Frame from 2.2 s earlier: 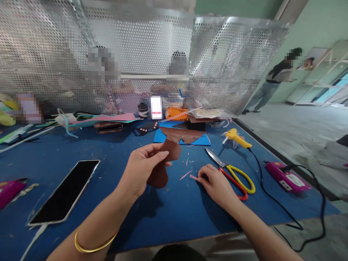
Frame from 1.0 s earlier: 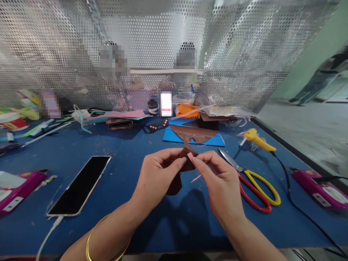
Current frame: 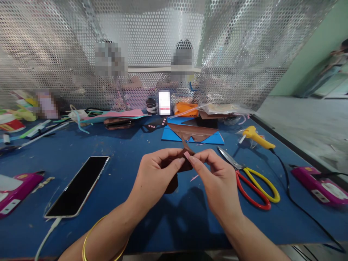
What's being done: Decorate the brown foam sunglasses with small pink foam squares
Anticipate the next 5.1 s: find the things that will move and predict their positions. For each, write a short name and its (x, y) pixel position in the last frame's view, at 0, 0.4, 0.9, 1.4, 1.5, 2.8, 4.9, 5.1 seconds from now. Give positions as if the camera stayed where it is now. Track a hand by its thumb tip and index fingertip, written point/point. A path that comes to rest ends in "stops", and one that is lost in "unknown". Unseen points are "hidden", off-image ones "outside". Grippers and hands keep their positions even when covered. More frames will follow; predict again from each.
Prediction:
brown foam sunglasses: (180, 167) (181, 166) (183, 166) (184, 167) (184, 168) (184, 169) (170, 177) (171, 177)
pink foam strip: (188, 156) (190, 157) (203, 164) (204, 165) (204, 165) (202, 168) (191, 148) (191, 148)
scissors with red and yellow handles: (246, 176) (246, 176) (246, 176) (246, 176) (246, 176) (246, 176) (207, 208) (207, 207)
left hand: (185, 157)/(191, 152) (186, 157)/(190, 154) (188, 161)/(193, 154) (187, 161)/(195, 158) (187, 161)/(195, 158) (189, 163)/(195, 164) (177, 148)/(179, 149) (178, 148)/(180, 149)
right hand: (190, 156)/(191, 164) (192, 156)/(194, 165) (195, 159)/(197, 167) (198, 159)/(198, 167) (198, 159)/(198, 167) (196, 162)/(197, 170) (234, 249)/(198, 200) (229, 254)/(196, 201)

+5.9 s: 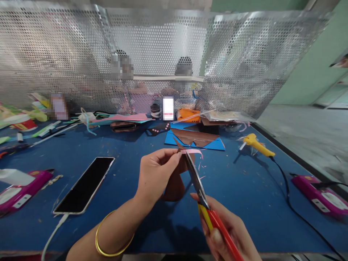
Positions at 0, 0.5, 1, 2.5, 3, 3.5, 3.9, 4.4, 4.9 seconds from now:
brown foam sunglasses: (176, 180) (177, 183) (178, 183) (191, 175) (190, 179) (192, 177) (191, 178) (188, 179) (186, 174)
pink foam strip: (194, 152) (199, 155) (197, 154) (210, 164) stops
scissors with red and yellow handles: (207, 206) (205, 206) (204, 206) (236, 188) (243, 192) stops
left hand: (184, 153)/(184, 155) (185, 154)/(186, 157) (184, 155)/(186, 158) (191, 164)/(198, 158) (192, 168)/(198, 159) (193, 168)/(197, 159) (193, 167)/(197, 160) (194, 167)/(194, 157) (193, 164)/(192, 162)

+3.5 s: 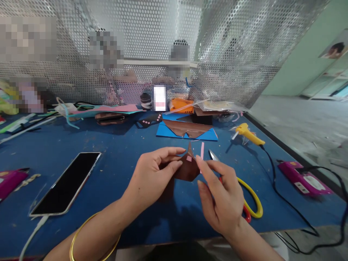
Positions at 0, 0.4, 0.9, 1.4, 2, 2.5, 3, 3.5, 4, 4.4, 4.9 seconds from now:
brown foam sunglasses: (182, 171) (181, 172) (178, 173) (175, 167) (166, 156) (155, 160) stops
pink foam strip: (202, 154) (202, 154) (202, 154) (202, 154) (202, 154) (202, 154) (202, 154) (203, 158) (207, 150) (220, 195) (187, 195)
scissors with red and yellow handles: (233, 182) (233, 182) (233, 182) (233, 182) (227, 179) (240, 177) (259, 187) (258, 190) (259, 186) (268, 188) (218, 219)
left hand: (183, 161)/(188, 152) (183, 160)/(187, 152) (184, 160)/(185, 150) (183, 157)/(183, 155) (163, 155)/(168, 153) (207, 172)/(197, 169) (201, 167)/(199, 168) (202, 162)/(200, 163) (208, 151)/(204, 152) (224, 191)/(228, 194) (198, 201)/(188, 190)
right hand: (201, 182)/(198, 158) (194, 183)/(191, 162) (197, 167)/(200, 153) (204, 170)/(206, 156) (236, 190)/(233, 176) (239, 188)/(238, 169) (252, 199)/(248, 179) (245, 202)/(244, 182) (246, 197)/(244, 179) (250, 196)/(248, 177) (203, 238)/(209, 198)

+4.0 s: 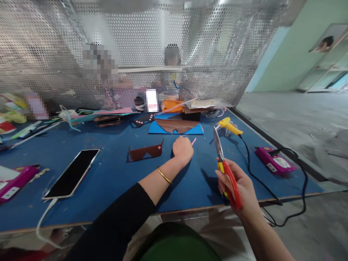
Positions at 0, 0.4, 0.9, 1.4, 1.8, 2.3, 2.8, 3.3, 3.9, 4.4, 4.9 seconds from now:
pink foam strip: (193, 143) (196, 175) (168, 176) (163, 177) (179, 177) (178, 159) (177, 160) (175, 157) (169, 153) (171, 157) (171, 158)
scissors with red and yellow handles: (222, 163) (227, 163) (185, 184) (190, 177) (188, 164) (187, 143) (187, 146) (188, 146) (202, 175) (198, 183) (197, 185)
left hand: (193, 143)/(190, 145) (198, 171)/(200, 173) (174, 177)/(169, 171) (165, 175)/(161, 174) (174, 175)/(177, 173) (177, 158)/(175, 166) (179, 156)/(178, 164) (177, 154)/(176, 162) (170, 149)/(169, 158) (171, 154)/(171, 158) (172, 154)/(172, 160)
right hand: (214, 173)/(218, 162) (215, 171)/(219, 160) (174, 200)/(186, 177) (178, 184)/(188, 174) (179, 178)/(187, 162) (179, 152)/(185, 144) (178, 156)/(185, 149) (180, 153)/(183, 146) (196, 192)/(194, 172) (193, 198)/(190, 175) (191, 200)/(188, 176)

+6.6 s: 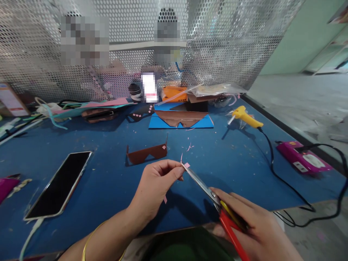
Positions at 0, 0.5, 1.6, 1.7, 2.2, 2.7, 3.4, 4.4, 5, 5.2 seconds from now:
pink foam strip: (182, 171) (181, 170) (182, 170) (182, 170) (183, 171) (179, 174) (186, 166) (187, 169) stops
right hand: (214, 221)/(208, 191) (214, 222)/(210, 188) (214, 221)/(210, 189) (215, 223)/(209, 190) (215, 224)/(211, 190) (219, 218)/(214, 190) (221, 223)/(216, 188) (220, 224)/(212, 191) stops

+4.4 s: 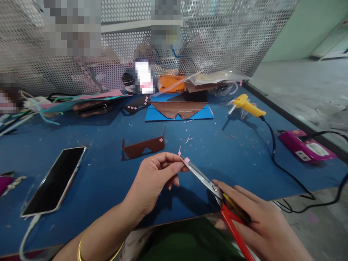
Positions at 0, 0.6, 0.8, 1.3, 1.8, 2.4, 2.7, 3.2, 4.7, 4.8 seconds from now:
pink foam strip: (184, 162) (184, 163) (184, 163) (180, 156) (183, 160) (183, 160) (184, 160) (185, 161) stops
scissors with red and yellow handles: (221, 196) (221, 196) (221, 197) (236, 193) (224, 196) (222, 196) (222, 195) (223, 196) (222, 199) (222, 199)
left hand: (185, 162)/(185, 163) (185, 162)/(185, 163) (185, 163)/(185, 163) (182, 155)/(180, 155) (187, 159)/(182, 155) (186, 161)/(183, 161) (184, 159)/(185, 160) (189, 163)/(187, 168) stops
right hand: (219, 215)/(210, 183) (219, 216)/(211, 184) (219, 216)/(212, 184) (229, 204)/(225, 177) (220, 215)/(215, 180) (220, 212)/(212, 182) (220, 212)/(212, 183) (220, 212)/(213, 183) (219, 217)/(211, 185) (220, 217)/(212, 186)

